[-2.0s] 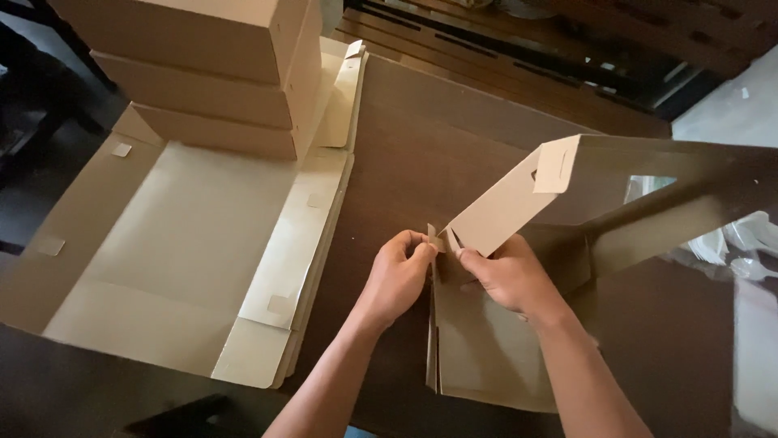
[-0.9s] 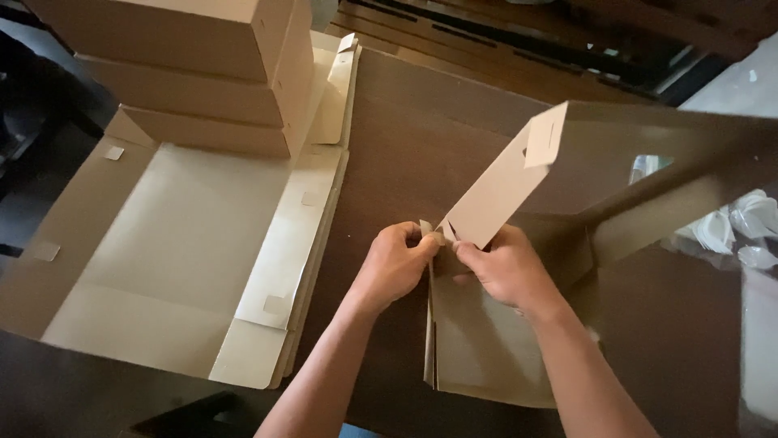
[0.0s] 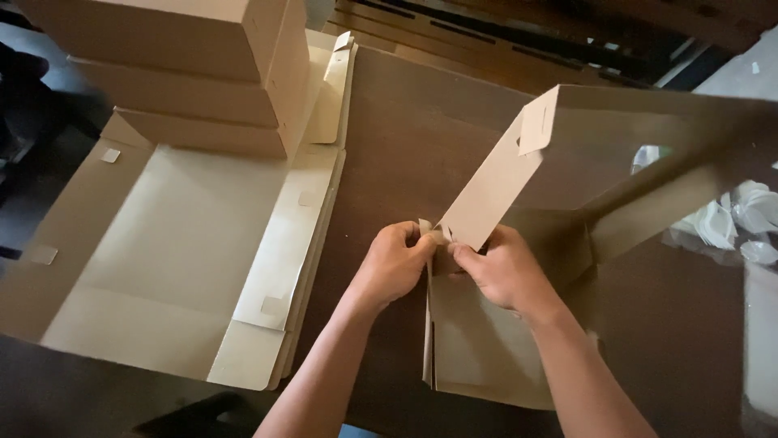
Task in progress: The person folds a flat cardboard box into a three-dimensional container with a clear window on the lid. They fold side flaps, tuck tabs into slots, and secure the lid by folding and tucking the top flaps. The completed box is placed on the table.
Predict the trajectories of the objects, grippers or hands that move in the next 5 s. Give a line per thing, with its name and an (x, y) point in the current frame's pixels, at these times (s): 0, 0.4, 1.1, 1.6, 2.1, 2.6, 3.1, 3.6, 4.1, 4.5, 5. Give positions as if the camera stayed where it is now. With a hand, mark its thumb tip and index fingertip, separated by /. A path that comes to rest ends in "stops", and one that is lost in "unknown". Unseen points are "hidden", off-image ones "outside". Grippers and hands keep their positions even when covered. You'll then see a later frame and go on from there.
brown cardboard box with window lid: (553, 231) (550, 229) (548, 261) (546, 245) (539, 251) (536, 265) (546, 216) (563, 208) (556, 209) (557, 221) (549, 218)
left hand: (433, 240)/(433, 251) (436, 242)/(433, 251) (438, 242)/(431, 245) (458, 226)/(463, 219) (450, 223)/(440, 213) (437, 244)/(429, 241) (437, 244)/(433, 241) (449, 231)/(463, 205) (446, 245)/(445, 245) (446, 246)/(445, 252) (451, 249)/(452, 255)
right hand: (440, 254)/(440, 240) (456, 260)/(448, 242) (438, 234)/(433, 230) (447, 235)/(441, 235) (454, 235)/(454, 240) (452, 237)/(459, 249) (485, 204)/(504, 236) (493, 202)/(514, 234) (499, 216)/(518, 255) (472, 265)/(490, 289) (468, 265)/(462, 254)

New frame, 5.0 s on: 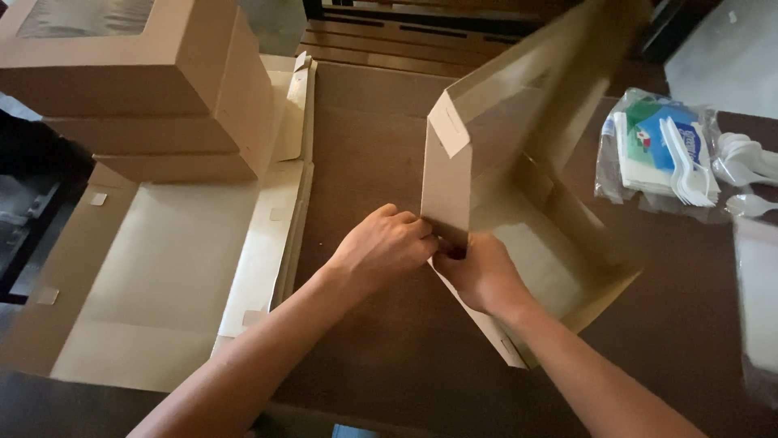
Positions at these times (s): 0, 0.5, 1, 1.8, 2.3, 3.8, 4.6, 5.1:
brown cardboard box with window lid: (511, 201) (511, 198) (507, 198) (504, 198) (501, 196) (501, 198) (464, 202) (456, 218)
left hand: (418, 244)/(420, 250) (424, 242)/(422, 249) (419, 241)/(422, 245) (423, 243)/(425, 248) (422, 242)/(425, 247) (421, 254)/(420, 251) (498, 273)/(482, 273) (523, 212)/(519, 212)
right hand: (441, 258)/(436, 248) (442, 253)/(449, 270) (434, 258)/(437, 251) (439, 253)/(443, 268) (439, 254)/(443, 266) (515, 243)/(516, 242) (534, 280)/(539, 250) (532, 289)/(530, 251)

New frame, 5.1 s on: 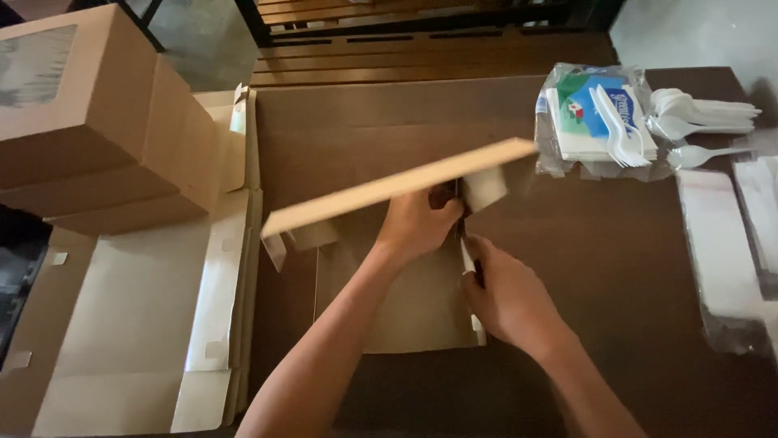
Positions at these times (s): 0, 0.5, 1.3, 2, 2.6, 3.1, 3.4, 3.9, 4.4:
brown cardboard box with window lid: (389, 219) (391, 189) (396, 190) stops
left hand: (451, 202)/(450, 202) (454, 221)/(454, 204) (466, 236)/(470, 209) (465, 238)/(472, 208) (464, 231)/(468, 206) (460, 231)/(461, 217) (464, 234)/(465, 214) (459, 239)/(466, 206) (462, 238)/(466, 208)
right hand: (467, 275)/(465, 238) (478, 198)/(486, 201) (478, 215)/(476, 203) (496, 227)/(495, 197) (486, 232)/(488, 202) (478, 230)/(484, 203) (475, 231)/(479, 202) (478, 220)/(484, 203) (474, 220)/(477, 202)

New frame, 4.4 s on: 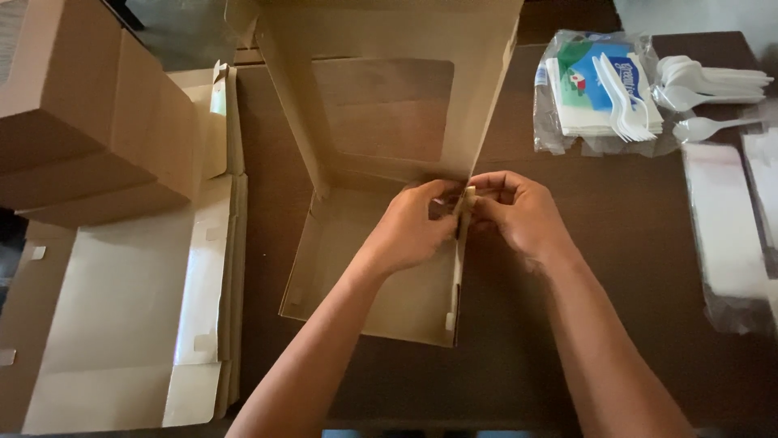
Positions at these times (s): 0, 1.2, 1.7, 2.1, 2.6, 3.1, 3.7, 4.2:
brown cardboard box with window lid: (383, 176) (377, 220) (385, 232) (403, 194) (413, 192) (418, 195) (399, 198) (400, 196)
left hand: (456, 221)/(460, 188) (446, 235)/(455, 228) (320, 281)/(274, 229) (351, 216)/(328, 204) (353, 222)/(334, 234) (347, 229)/(335, 244) (330, 215)/(331, 250) (322, 211)/(330, 250)
right hand: (469, 201)/(472, 182) (467, 225)/(472, 213) (469, 203)/(469, 188) (466, 168)/(469, 184) (479, 183)/(489, 198) (490, 190)/(502, 195) (464, 184)/(469, 201) (478, 175)/(484, 191)

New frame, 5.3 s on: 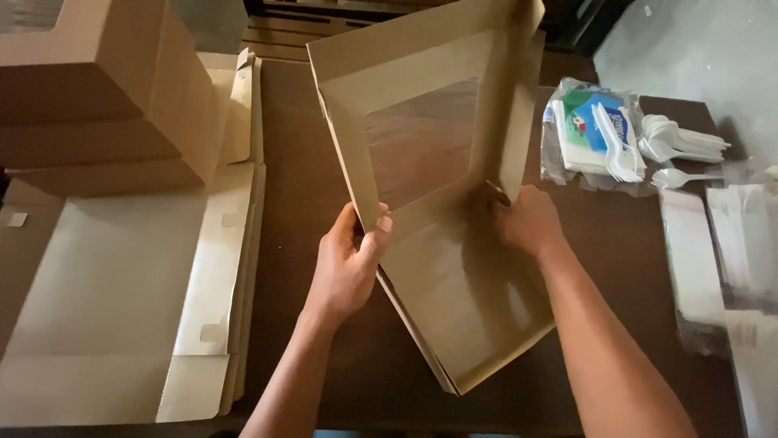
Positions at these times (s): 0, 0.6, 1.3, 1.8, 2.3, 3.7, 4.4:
brown cardboard box with window lid: (438, 204) (439, 195) (445, 205) (444, 206) (441, 224) (419, 199) (417, 203)
left hand: (387, 224)/(387, 216) (371, 208)/(375, 190) (382, 157)/(329, 78) (363, 151)/(350, 99) (354, 162)/(357, 129) (355, 182)/(354, 163) (362, 177)/(361, 169)
right hand: (496, 207)/(502, 220) (502, 188)/(508, 221) (514, 190)/(525, 170) (513, 133)/(483, 111) (358, 120)/(325, 112) (388, 178)/(412, 142) (396, 178)/(431, 130)

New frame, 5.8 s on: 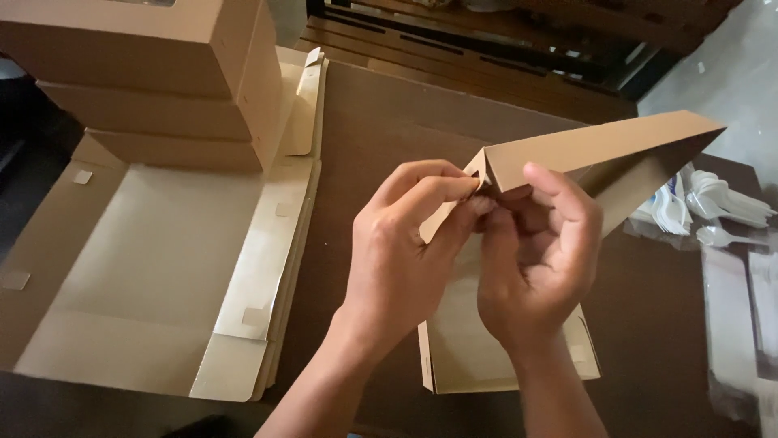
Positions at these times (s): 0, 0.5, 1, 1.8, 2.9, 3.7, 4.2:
brown cardboard box with window lid: (523, 225) (533, 234) (546, 239) (561, 242) (546, 266) (548, 266) (542, 268)
left hand: (475, 202)/(477, 190) (482, 208)/(476, 192) (490, 210)/(491, 154) (473, 216)/(472, 157) (454, 157)/(474, 117) (448, 159)/(472, 125) (445, 158)/(476, 139)
right hand: (500, 208)/(530, 174) (500, 205)/(566, 163) (510, 212)/(564, 181) (525, 243)/(526, 230) (681, 260)/(708, 216) (683, 280)/(705, 228) (674, 277)/(706, 229)

